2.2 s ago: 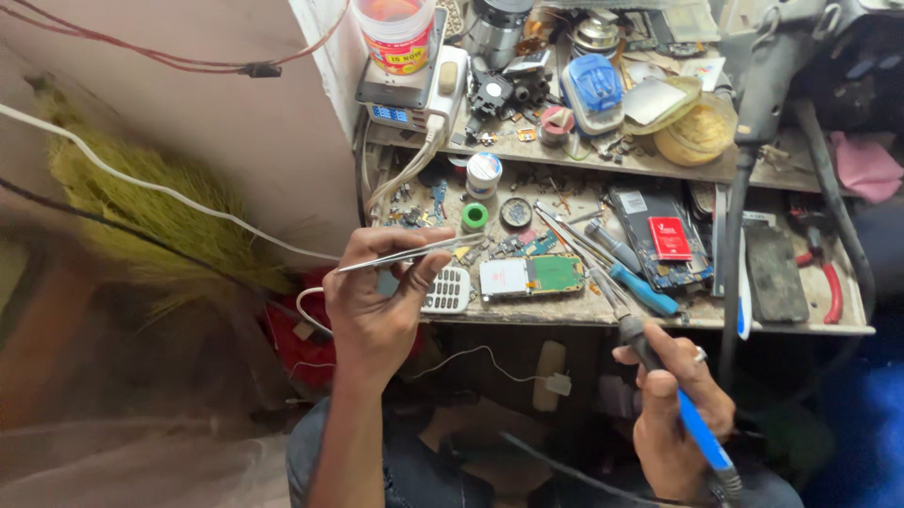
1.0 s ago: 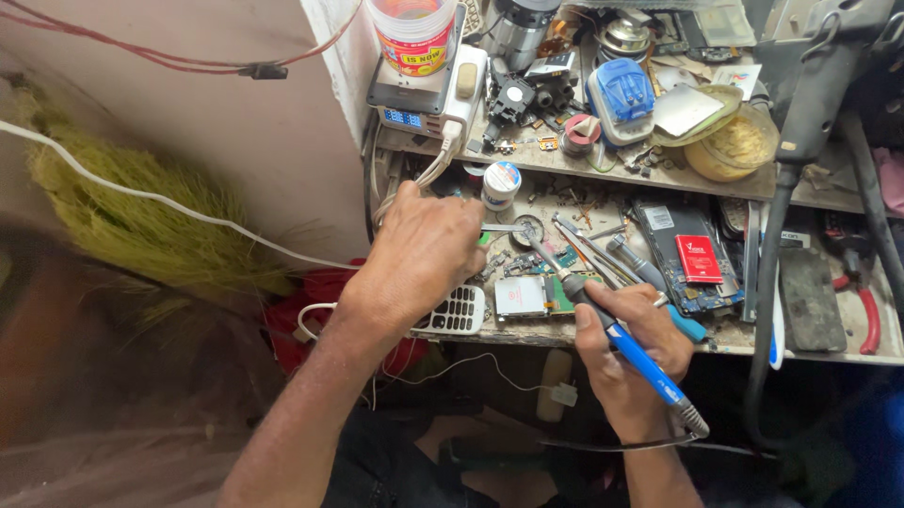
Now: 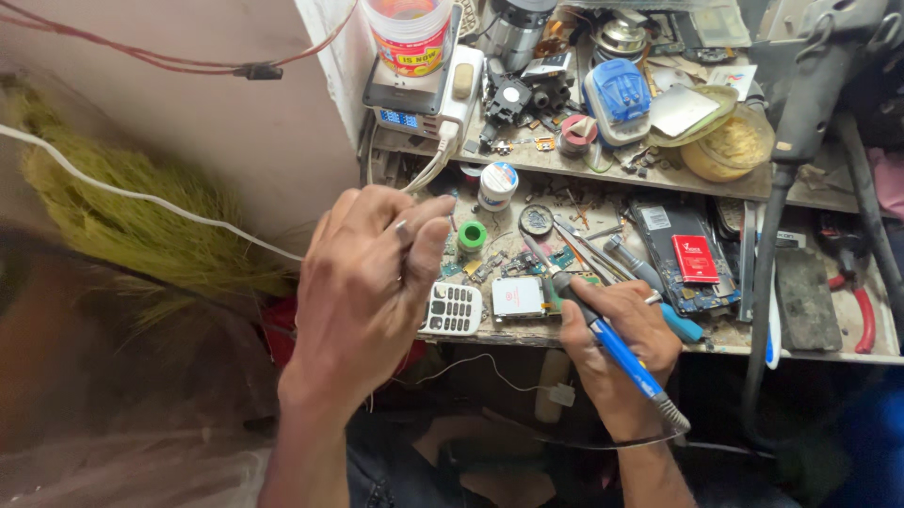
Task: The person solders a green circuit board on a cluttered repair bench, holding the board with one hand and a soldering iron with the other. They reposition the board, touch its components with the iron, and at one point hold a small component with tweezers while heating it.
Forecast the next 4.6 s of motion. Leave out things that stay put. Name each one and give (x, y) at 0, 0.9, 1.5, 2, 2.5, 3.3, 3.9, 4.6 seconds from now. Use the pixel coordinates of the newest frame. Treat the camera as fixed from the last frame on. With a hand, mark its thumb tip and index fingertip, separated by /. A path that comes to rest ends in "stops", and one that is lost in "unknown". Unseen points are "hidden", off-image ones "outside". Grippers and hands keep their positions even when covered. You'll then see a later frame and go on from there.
blue-handled soldering iron: (602, 330) (580, 322) (677, 376) (693, 388) (672, 393) (664, 392) (668, 387) (679, 390)
metal tweezers: (403, 229) (377, 274) (475, 308) (493, 322) (498, 329) stops
left hand: (440, 228)/(442, 205) (406, 272)/(396, 250) (503, 310)/(495, 289) (525, 321)/(518, 305) (529, 323)/(526, 311) stops
right hand: (568, 304)/(582, 281) (546, 297)/(557, 272) (657, 357)/(661, 333) (682, 373)/(678, 354) (645, 382)/(651, 360) (632, 384)/(642, 357) (643, 380)/(649, 355) (649, 383)/(653, 358)

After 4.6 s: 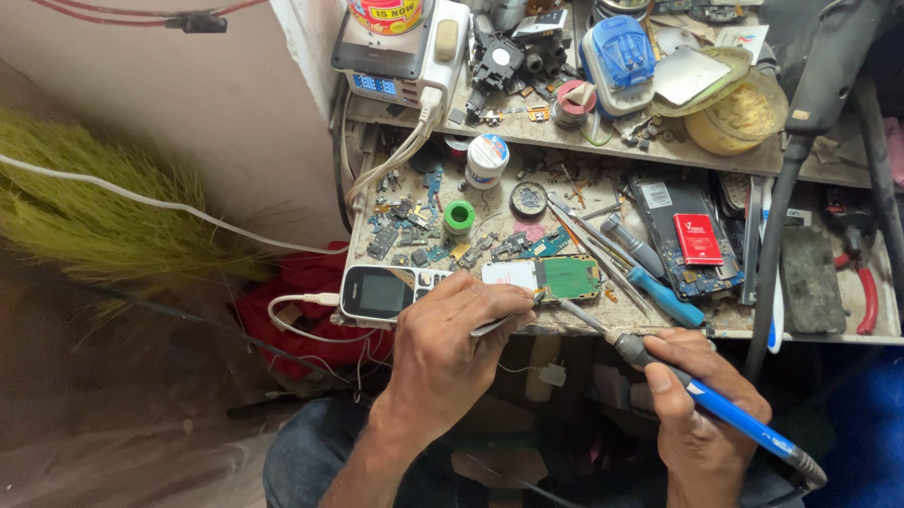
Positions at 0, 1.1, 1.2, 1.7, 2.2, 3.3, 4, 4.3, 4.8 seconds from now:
right hand: (650, 373)/(653, 346) (642, 371)/(647, 345) (643, 373)/(649, 346) (642, 370)/(647, 343) (640, 370)/(647, 342) (637, 367)/(645, 340) (658, 360)/(657, 339) (649, 359)/(651, 348) (642, 356)/(647, 342)

